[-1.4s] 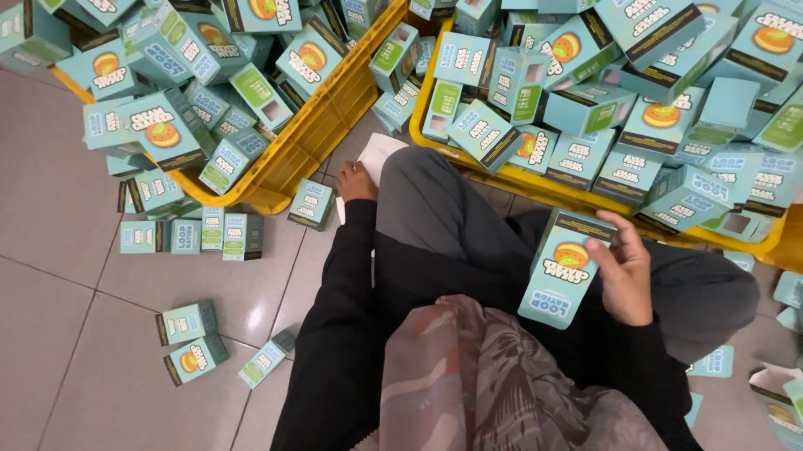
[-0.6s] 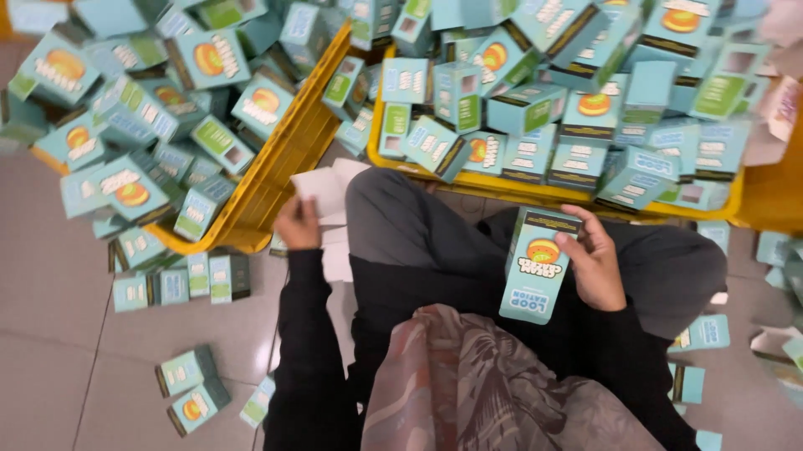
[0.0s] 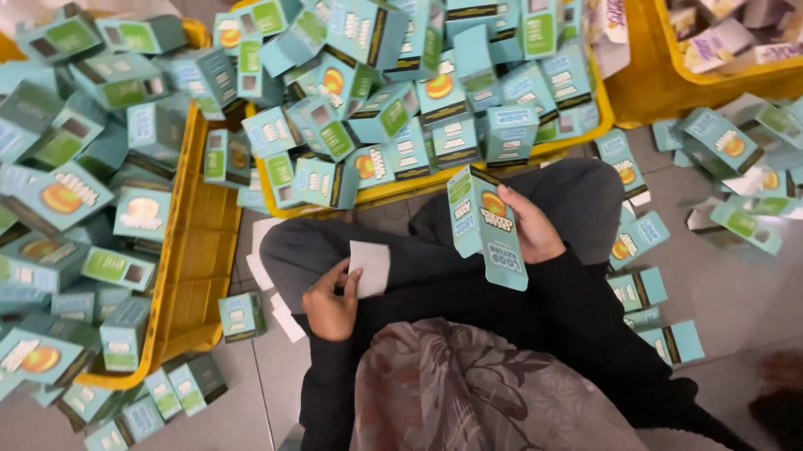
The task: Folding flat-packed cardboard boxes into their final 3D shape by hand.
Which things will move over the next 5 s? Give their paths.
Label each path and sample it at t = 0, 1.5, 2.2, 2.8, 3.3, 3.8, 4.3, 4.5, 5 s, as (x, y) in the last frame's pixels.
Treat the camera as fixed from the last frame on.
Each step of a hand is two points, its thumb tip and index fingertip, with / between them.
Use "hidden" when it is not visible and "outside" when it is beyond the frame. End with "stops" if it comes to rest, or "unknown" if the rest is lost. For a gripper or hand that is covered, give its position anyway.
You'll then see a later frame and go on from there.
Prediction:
teal printed cardboard box: (484, 223) (421, 249) (419, 225) (424, 241) (419, 246) (406, 239) (395, 238) (406, 235) (395, 234)
white cardboard insert: (369, 267) (462, 230) (532, 186) (497, 249) (478, 268) (426, 280) hidden hidden hidden
left hand: (357, 271)/(349, 264) (428, 285)/(421, 251) (444, 266)/(412, 222) (450, 245)/(415, 227) (429, 240)/(398, 223) (419, 236)/(381, 205) (427, 235)/(395, 204) (430, 235)/(400, 205) (410, 229)/(379, 200)
right hand: (503, 185)/(484, 202) (470, 226)/(466, 237) (517, 206)/(538, 165) (513, 255)/(494, 227) (467, 256)/(452, 253) (435, 262)/(414, 262) (419, 245)/(401, 249) (419, 245)/(394, 248) (421, 236)/(389, 243)

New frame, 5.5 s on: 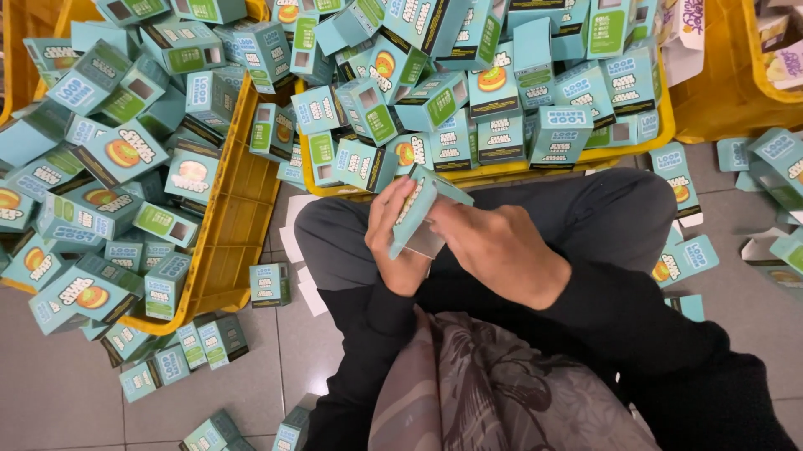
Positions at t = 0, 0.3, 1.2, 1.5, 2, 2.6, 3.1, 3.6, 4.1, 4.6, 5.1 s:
teal printed cardboard box: (424, 213) (428, 214) (437, 230) (446, 241) (446, 237) (449, 237) (444, 236) (434, 236) (437, 238) (436, 229) (443, 226)
left hand: (440, 209)/(409, 177) (438, 215)/(411, 182) (462, 277)/(391, 193) (461, 274)/(426, 236) (458, 260)/(380, 201) (480, 263)/(383, 202) (478, 259)/(386, 202) (468, 253)/(381, 194) (475, 256)/(411, 212) (474, 252)/(407, 212) (480, 246)/(428, 217)
right hand: (443, 213)/(446, 223) (439, 220)/(442, 234) (463, 263)/(458, 215) (465, 260)/(469, 248) (459, 242)/(464, 211) (451, 217)/(447, 203) (445, 222)/(440, 202) (434, 254)/(422, 204) (439, 244)/(426, 210) (437, 235)/(441, 211) (445, 217)/(461, 216)

